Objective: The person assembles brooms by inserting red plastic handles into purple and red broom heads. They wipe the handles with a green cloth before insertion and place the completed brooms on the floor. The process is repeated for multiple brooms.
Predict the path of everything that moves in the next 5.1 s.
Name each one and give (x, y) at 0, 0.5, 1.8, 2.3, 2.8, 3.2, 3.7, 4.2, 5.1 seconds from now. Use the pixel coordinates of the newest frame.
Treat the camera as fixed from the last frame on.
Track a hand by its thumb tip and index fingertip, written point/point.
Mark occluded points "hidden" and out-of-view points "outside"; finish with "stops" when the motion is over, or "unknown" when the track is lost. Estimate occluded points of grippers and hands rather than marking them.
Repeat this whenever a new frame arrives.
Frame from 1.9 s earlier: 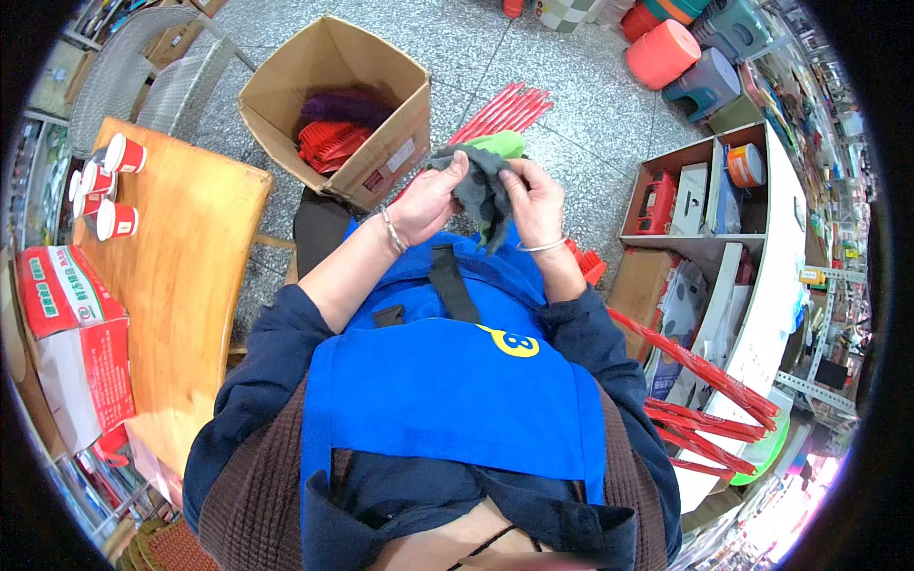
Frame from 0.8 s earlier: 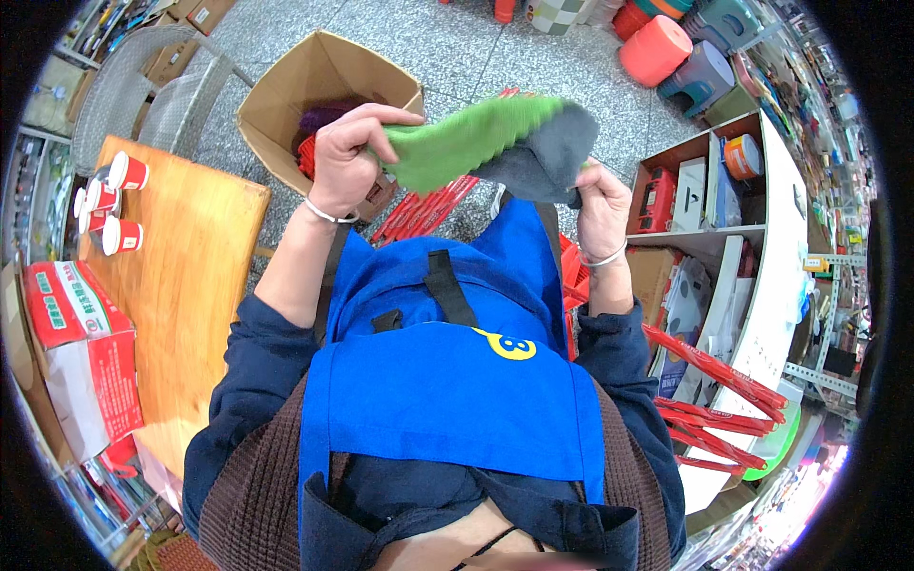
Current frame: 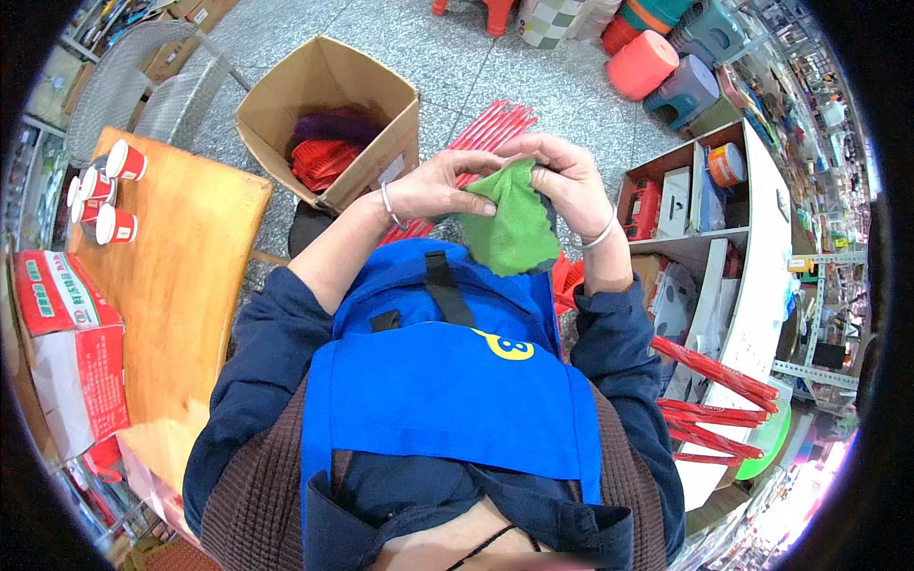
green and grey cloth: (510, 218) (450, 173) (471, 234) (434, 245) (436, 241) (434, 242) (451, 239) (531, 132) (591, 65)
red broom handle: hidden hidden hidden hidden (439, 175) (440, 180) (468, 159) (517, 81) (613, 63)
left hand: (492, 215)/(509, 166) (450, 143)/(458, 138) (428, 232)/(425, 229) (434, 193)/(429, 191) (423, 202)/(413, 190) (419, 208)/(414, 197) (442, 189)/(437, 183) (481, 156)/(475, 147) (510, 149)/(499, 142)
right hand: (532, 177)/(505, 155) (518, 181)/(504, 162) (469, 213)/(472, 217) (433, 241)/(446, 246) (437, 235)/(446, 244) (436, 236)/(443, 247) (455, 225)/(456, 230) (542, 130)/(541, 125) (581, 64)/(616, 58)

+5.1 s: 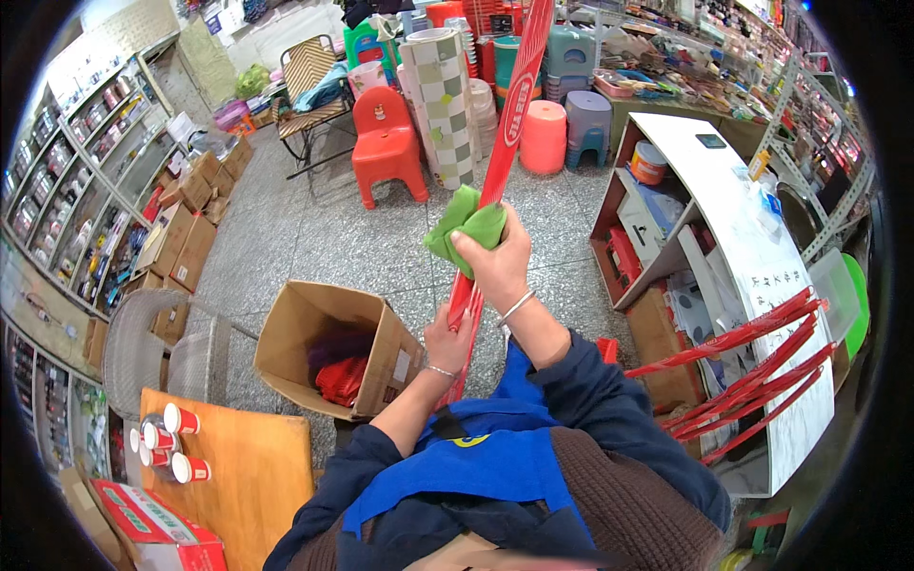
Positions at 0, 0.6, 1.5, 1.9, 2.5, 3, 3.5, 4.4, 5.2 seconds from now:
green and grey cloth: (464, 228) (582, 94) (428, 208) (415, 281) (362, 309) (493, 207) (544, 210) (475, 347) (460, 355)
red broom handle: (487, 200) (517, 237) (442, 247) (422, 237) (314, 314) (320, 277) (328, 277) (406, 290) (394, 355)
left hand: (466, 313)/(456, 312) (459, 346)/(451, 345) (450, 303)/(443, 302) (437, 314)/(432, 301) (271, 307)/(308, 304) (131, 316)/(153, 333) (143, 305)/(162, 321) (267, 284)/(291, 303) (359, 314)/(353, 292)
right hand: (456, 235)/(478, 206) (589, 84)/(597, 71) (418, 203)/(425, 181) (404, 283)/(413, 262) (358, 320)/(354, 297) (477, 227)/(474, 213) (547, 217)/(549, 198) (468, 332)/(459, 328) (453, 361)/(442, 337)

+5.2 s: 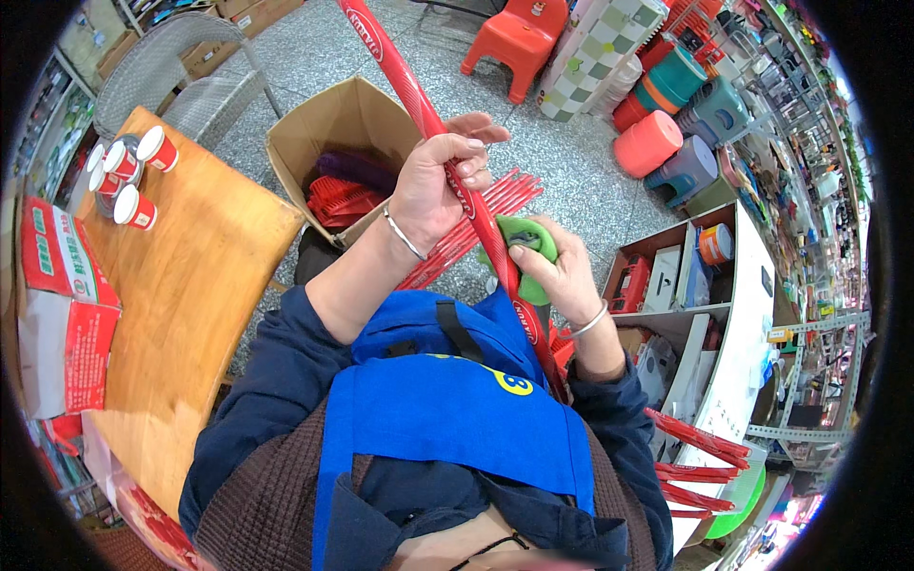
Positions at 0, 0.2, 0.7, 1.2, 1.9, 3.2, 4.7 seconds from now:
green and grey cloth: (523, 254) (492, 256) (534, 271) (537, 318) (551, 344) (549, 308) (549, 318)
red broom handle: (474, 207) (472, 202) (529, 266) (535, 299) (554, 302) (549, 274) (551, 282)
left hand: (473, 143)/(485, 118) (481, 153)/(488, 142) (437, 188)/(433, 166) (369, 221)/(364, 193) (388, 223)/(389, 225) (362, 201)/(350, 217) (340, 189)/(338, 182)
right hand: (515, 255)/(515, 225) (478, 283)/(492, 238) (522, 296)/(533, 269) (526, 334)/(539, 321) (545, 345)/(549, 325) (542, 310)/(544, 299) (541, 320)/(543, 306)

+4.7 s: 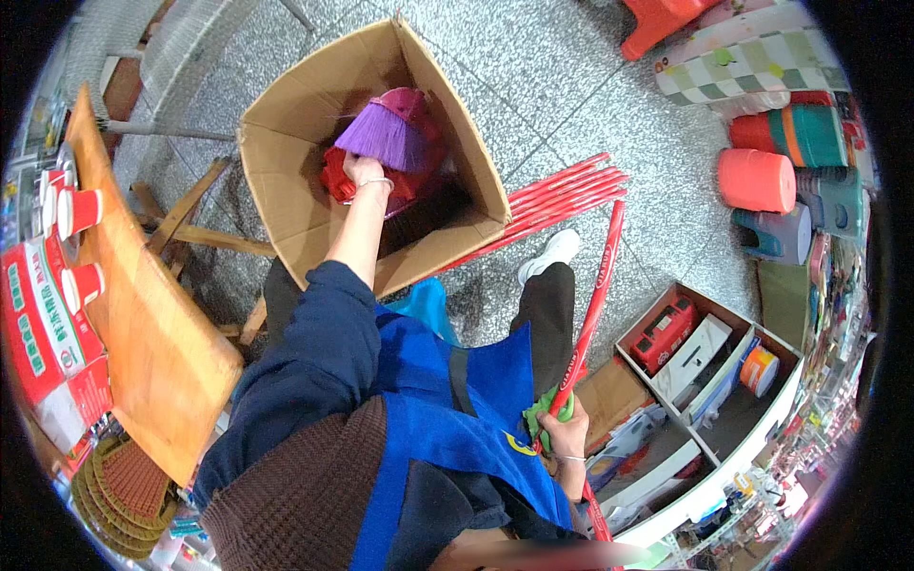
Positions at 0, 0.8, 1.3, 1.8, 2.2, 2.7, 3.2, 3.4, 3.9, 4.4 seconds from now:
green and grey cloth: (548, 414) (562, 445) (577, 469) (559, 463) (551, 457) (560, 449) (542, 424) (528, 415) (520, 454) (513, 471)
red broom handle: (573, 371) (606, 413) (603, 461) (586, 460) (577, 450) (578, 442) (549, 408) (510, 399) (520, 436) (533, 424)
purple broom head: (387, 131) (427, 337) (459, 472) (429, 453) (418, 451) (434, 426) (468, 471) (485, 474) (447, 410) (137, 264)
left hand: (357, 141)/(356, 129) (368, 199)/(369, 170) (393, 309)/(416, 275) (375, 297)/(415, 284) (373, 295)/(413, 288) (400, 262)/(428, 252) (446, 390)/(505, 391) (451, 345)/(513, 378) (450, 320)/(488, 307) (269, 166)/(299, 127)
right hand: (539, 413)/(551, 393) (553, 454)/(582, 412) (561, 486)/(643, 422) (549, 488)/(587, 408) (544, 473)/(566, 414) (542, 460)/(586, 416) (525, 433)/(582, 392) (497, 426)/(547, 397) (503, 449)/(552, 440) (503, 470)/(534, 449)

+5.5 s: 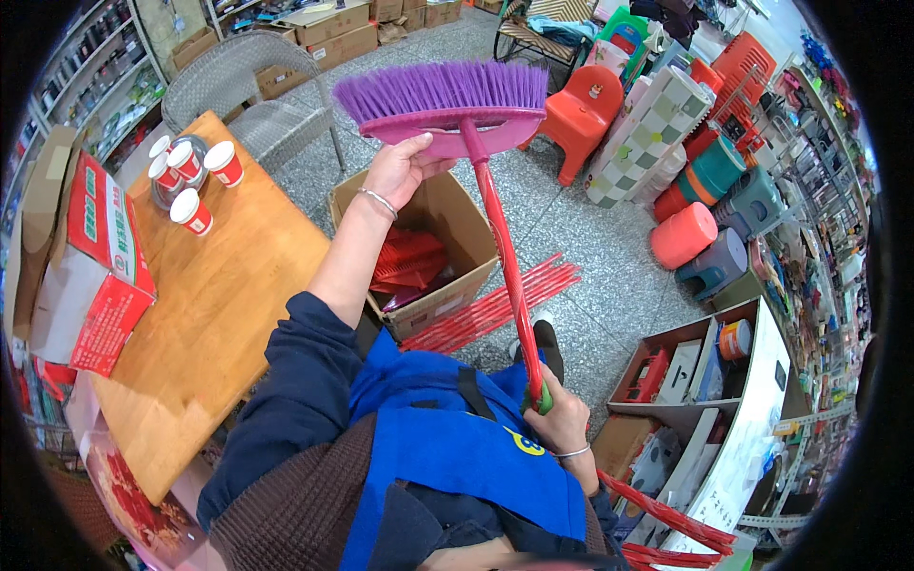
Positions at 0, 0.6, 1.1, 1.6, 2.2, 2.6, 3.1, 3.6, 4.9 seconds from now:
green and grey cloth: (538, 398) (539, 402) (541, 395) (548, 416) (541, 384) (536, 411) (529, 365) stops
red broom handle: (520, 314) (522, 321) (527, 320) (540, 323) (524, 324) (526, 333) (525, 328) (537, 350) (537, 366)
purple broom head: (444, 108) (443, 111) (456, 120) (486, 95) (434, 127) (475, 121) (487, 142) (503, 137) (521, 202)
left hand: (425, 133)/(442, 129) (424, 135)/(440, 131) (441, 147)/(454, 142) (443, 148)/(460, 141) (450, 146)/(461, 146) (446, 153)/(473, 149) (483, 169)/(498, 162) (486, 165)/(503, 154) (516, 231)/(530, 223)
right hand: (531, 410)/(539, 361) (529, 412)/(538, 365) (533, 405)/(543, 357) (543, 432)/(525, 385) (535, 390)/(541, 354) (526, 426)/(519, 380) (514, 377)/(536, 330) (522, 380)/(537, 330) (524, 376)/(548, 341)

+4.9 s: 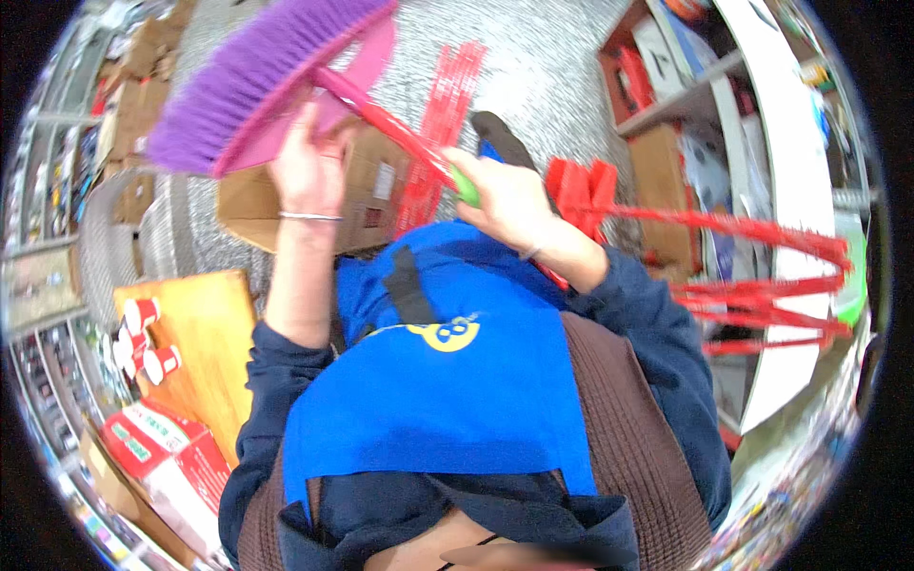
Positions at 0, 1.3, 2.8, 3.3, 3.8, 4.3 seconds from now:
green and grey cloth: (464, 187) (449, 198) (447, 194) (441, 200) (463, 190) (477, 222)
red broom handle: (464, 183) (438, 186) (439, 178) (439, 183) (455, 185) (458, 200)
purple broom head: (278, 83) (251, 100) (270, 96) (281, 71) (257, 108) (256, 107)
left hand: (301, 105)/(311, 82) (292, 129)/(297, 102) (326, 138)/(332, 110) (309, 136)/(321, 101) (327, 134)/(330, 115) (317, 150)/(327, 142)
right hand: (461, 202)/(448, 151) (447, 209)/(420, 158) (438, 196)/(422, 167) (428, 206)/(410, 173) (458, 201)/(452, 173) (463, 236)/(450, 213)

